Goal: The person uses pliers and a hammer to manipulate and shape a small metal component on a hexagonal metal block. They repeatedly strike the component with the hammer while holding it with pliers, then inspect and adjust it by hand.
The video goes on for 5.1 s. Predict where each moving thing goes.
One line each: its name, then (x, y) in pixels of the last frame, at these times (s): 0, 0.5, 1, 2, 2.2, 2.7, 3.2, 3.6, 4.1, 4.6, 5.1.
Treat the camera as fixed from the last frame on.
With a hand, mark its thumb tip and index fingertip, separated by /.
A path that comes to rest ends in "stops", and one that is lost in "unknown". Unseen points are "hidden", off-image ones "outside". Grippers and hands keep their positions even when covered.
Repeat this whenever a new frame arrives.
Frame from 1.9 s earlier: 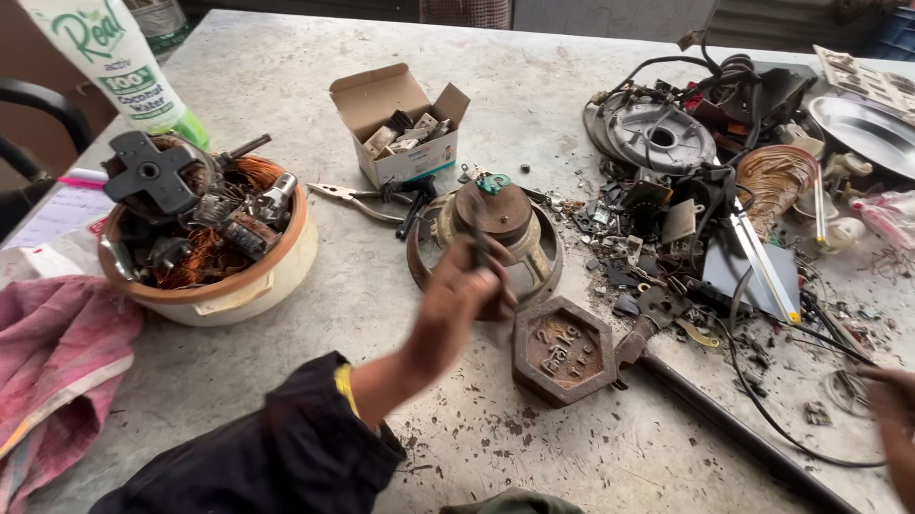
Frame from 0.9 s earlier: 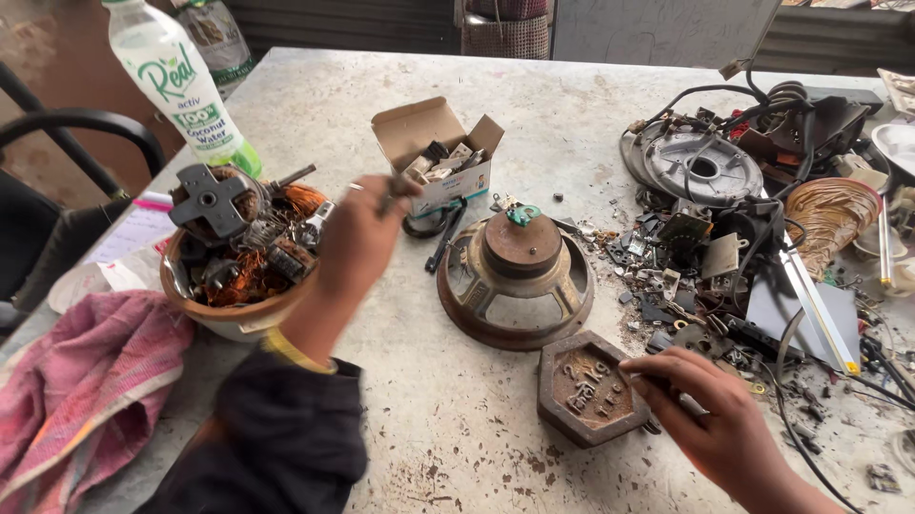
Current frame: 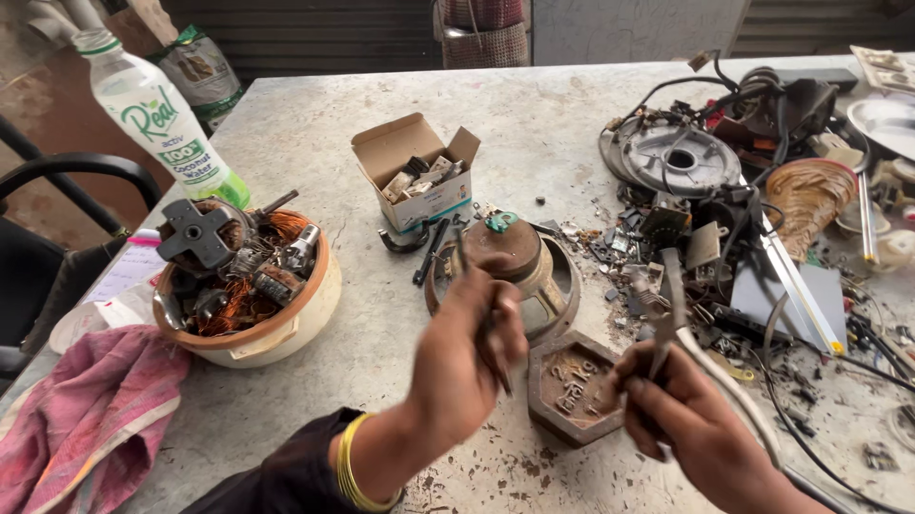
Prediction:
short metal rod: (483, 314) (517, 351) (530, 373) (540, 331) (543, 333) (542, 344) (554, 329) (581, 376) (586, 363) (570, 344) (573, 345)
metal pliers: (675, 328) (572, 437) (586, 463) (628, 435) (632, 418) (621, 421) (651, 387) (706, 362) (670, 354) (669, 359) (645, 401)
left hand: (480, 285)/(507, 280) (488, 291)/(500, 298) (501, 309)/(523, 336) (497, 302)/(523, 317) (499, 302)/(525, 318) (503, 316)/(527, 330) (505, 310)/(534, 320) (533, 371)/(594, 355) (563, 386)/(571, 369) (542, 373)/(552, 339) (546, 360)/(557, 333)
right hand: (634, 392)/(616, 376) (606, 450)/(591, 420) (577, 496)/(607, 455) (652, 461)/(619, 409) (646, 461)/(626, 415) (604, 473)/(615, 416) (622, 418)/(626, 392) (684, 389)/(661, 367) (670, 387)/(642, 392) (666, 383)/(637, 372) (660, 420)/(612, 432)

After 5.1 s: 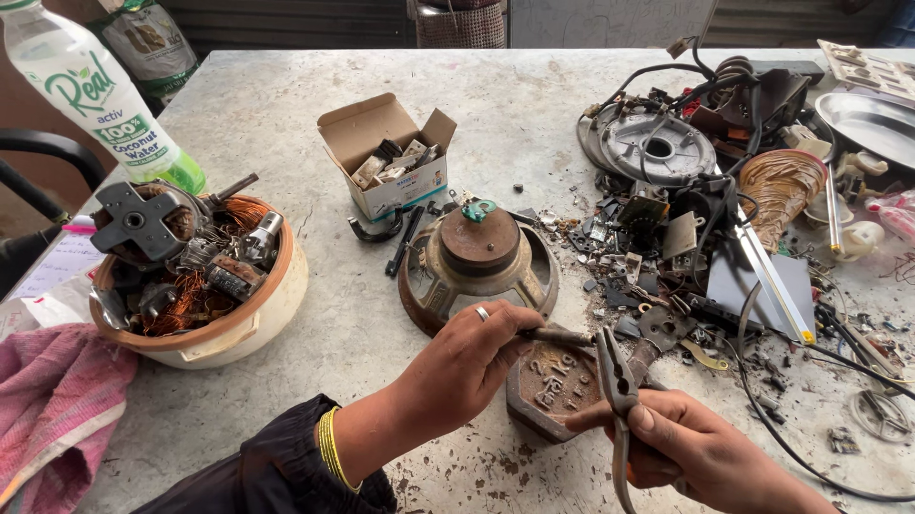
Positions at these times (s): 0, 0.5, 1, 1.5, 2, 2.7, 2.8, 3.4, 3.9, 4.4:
short metal rod: (550, 336) (550, 339) (545, 352) (519, 319) (541, 349) (539, 377) (539, 375) (522, 345) (563, 334) (575, 355)
metal pliers: (619, 388) (611, 401) (606, 416) (638, 421) (624, 368) (593, 408) (591, 405) (583, 409) (648, 337) (643, 355)
left hand: (523, 350)/(534, 323) (524, 349)/(538, 327) (527, 363)/(533, 347) (521, 338)/(498, 347) (537, 362)/(527, 349) (545, 393)/(536, 375) (542, 391)/(525, 377) (552, 369)/(564, 362) (551, 351)/(565, 342) (572, 377)/(578, 350)
right hand: (633, 407)/(586, 419) (624, 418)/(579, 445) (616, 434)/(599, 474) (619, 438)/(630, 442) (638, 419)/(615, 363) (612, 454)/(587, 391) (603, 451)/(584, 399) (596, 453)/(576, 423) (672, 404)/(623, 355) (656, 420)/(636, 396)

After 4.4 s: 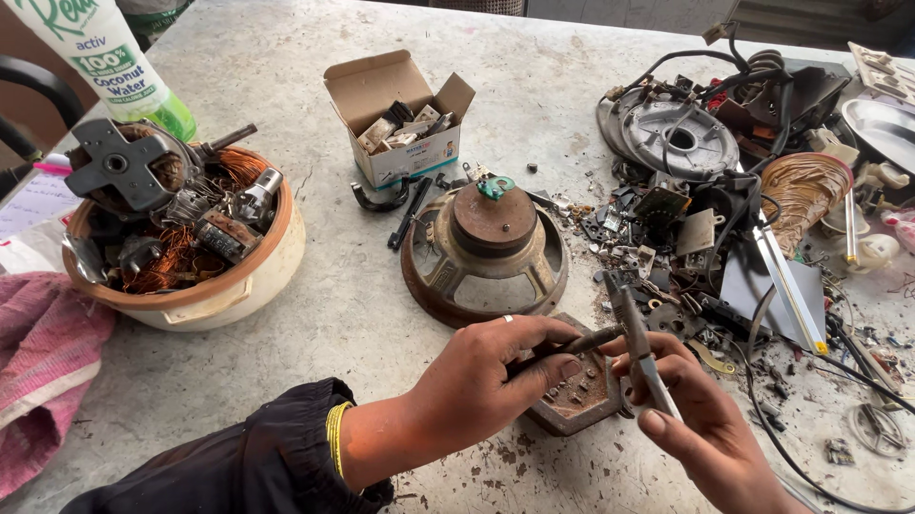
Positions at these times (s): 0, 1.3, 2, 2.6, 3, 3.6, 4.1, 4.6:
short metal rod: (575, 346) (536, 361) (530, 365) (548, 370) (555, 363) (572, 370) (593, 391) (598, 382)
metal pliers: (639, 350) (608, 368) (600, 369) (601, 375) (602, 373) (613, 375) (630, 379) (645, 370)
left hand: (571, 368)/(578, 340) (527, 381)/(546, 356) (525, 383)/(542, 362) (551, 391)/(553, 372) (550, 378)/(548, 373) (563, 389)/(545, 375) (582, 410)/(561, 407) (598, 399)/(567, 403)
right hand: (646, 414)/(628, 389) (606, 411)/(617, 398) (590, 409)/(619, 399) (600, 403)/(616, 363) (599, 399)/(610, 377) (594, 393)/(610, 388) (625, 395)/(628, 369) (638, 385)/(649, 368)

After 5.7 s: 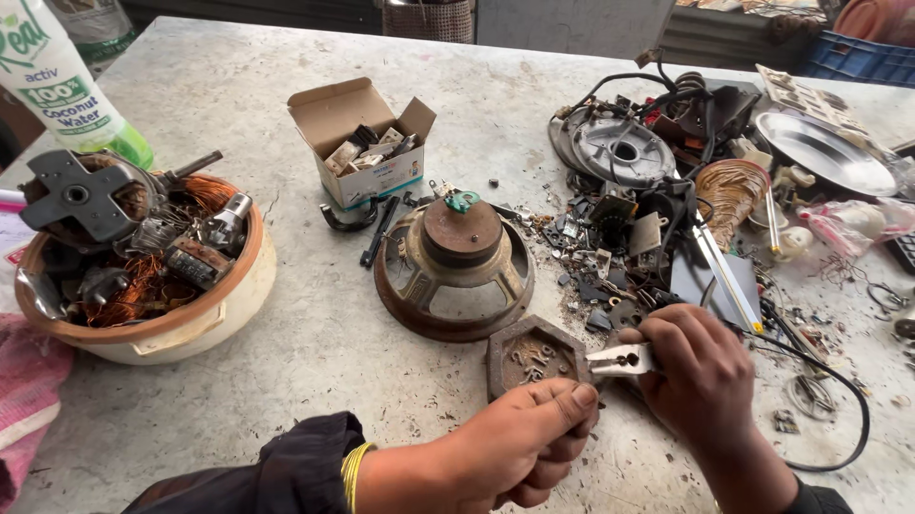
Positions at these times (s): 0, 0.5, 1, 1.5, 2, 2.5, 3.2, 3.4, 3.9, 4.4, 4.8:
short metal rod: (592, 381) (570, 366) (570, 365) (569, 364) (559, 367) (553, 379) (525, 388) (524, 389) (525, 392) (529, 397) (531, 398)
metal pliers: (632, 360) (620, 364) (697, 437) (617, 359) (610, 374) (735, 298) (648, 358) (674, 327) (705, 304) (674, 331) (665, 312)
left hand: (582, 395)/(578, 426) (557, 381)/(529, 374) unknown
right hand: (627, 331)/(647, 334) (614, 383)/(624, 366) (677, 369)/(703, 362) (603, 391)/(596, 395) (600, 387)/(602, 381) (698, 323)/(693, 322) (635, 365)/(593, 357) (652, 337)/(613, 326) (691, 324)/(696, 301) (662, 345)/(667, 319) (681, 328)/(656, 297)

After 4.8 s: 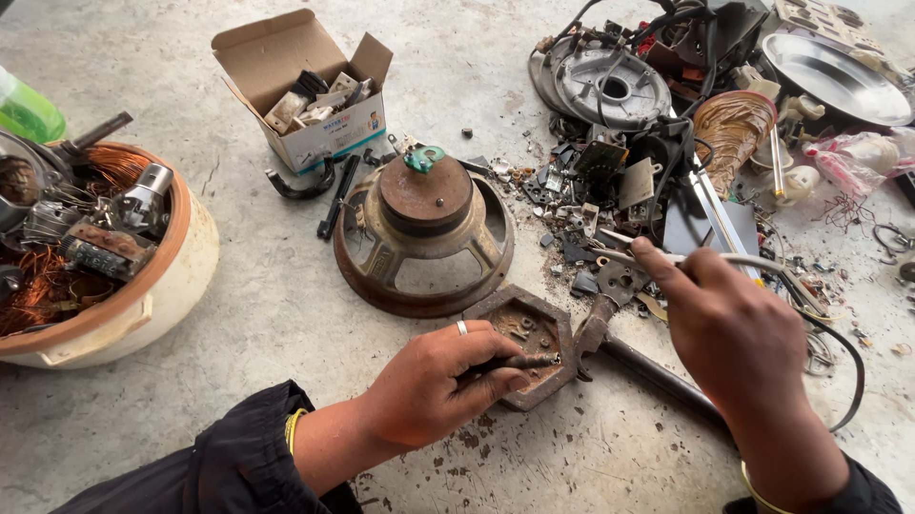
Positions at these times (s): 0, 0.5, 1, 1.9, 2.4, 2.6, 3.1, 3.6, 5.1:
short metal rod: (518, 363) (518, 364) (522, 360) (539, 296) (516, 301) (525, 319) (521, 340) hidden (446, 320)
metal pliers: (658, 264) (696, 275) (647, 277) (660, 292) (672, 305) stops
claw hammer with dark handle: (669, 383) (669, 383) (669, 383) (669, 383) (669, 383) (669, 383) (669, 383) (669, 383) (649, 357)
left hand: (523, 386)/(518, 361) (521, 386)/(519, 361) (525, 380)/(524, 359) (517, 321)/(537, 283) (485, 311)/(522, 287) (488, 319)/(519, 307) (479, 323)/(511, 313) (493, 335)/(515, 327) (433, 338)/(441, 305)
right hand: (673, 279)/(647, 247) (694, 290)/(703, 250) (630, 325)/(634, 304) (587, 229)/(584, 222) (645, 368)/(656, 331) (641, 369)/(654, 340) (630, 378)/(641, 341) (625, 377)/(636, 343) (655, 374)/(660, 346)

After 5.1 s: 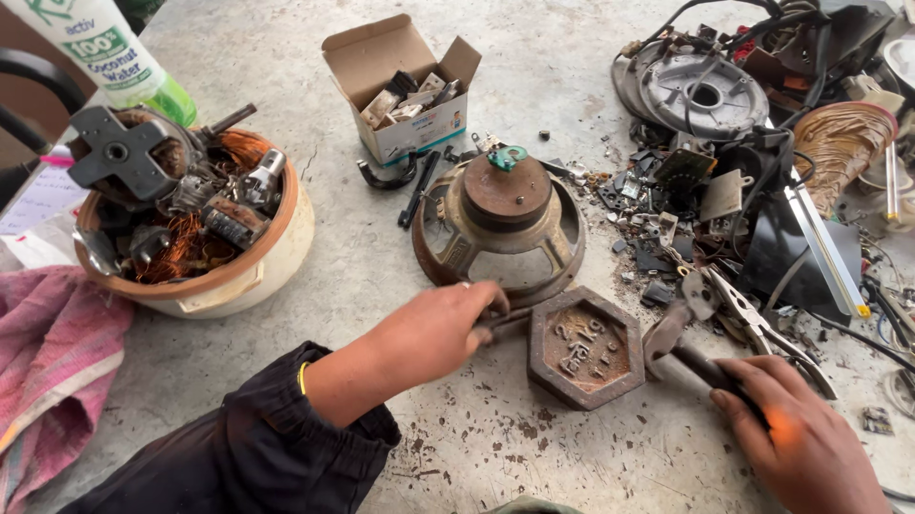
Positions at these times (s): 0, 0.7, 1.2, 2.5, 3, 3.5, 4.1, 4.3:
short metal rod: (503, 317) (579, 328) (586, 326) (521, 308) (577, 368) (560, 334) (561, 324) (569, 325)
claw hammer with dark handle: (718, 377) (794, 383) outside (778, 448) (778, 448) (740, 434) (781, 384) (761, 395)
left hand: (490, 334)/(499, 302) (545, 335)/(547, 325) (540, 331)/(558, 324) (536, 323)/(530, 299) (538, 379)/(558, 347) (511, 343)/(538, 317) (505, 318)/(541, 308) (511, 320)/(550, 309)
right hand: (720, 399)/(728, 370) (775, 407)/(783, 342) (786, 366)/(783, 333) (599, 404)/(603, 332) (605, 397)/(614, 366) (640, 399)/(642, 365) (786, 433)/(787, 412) (779, 452)/(777, 398)

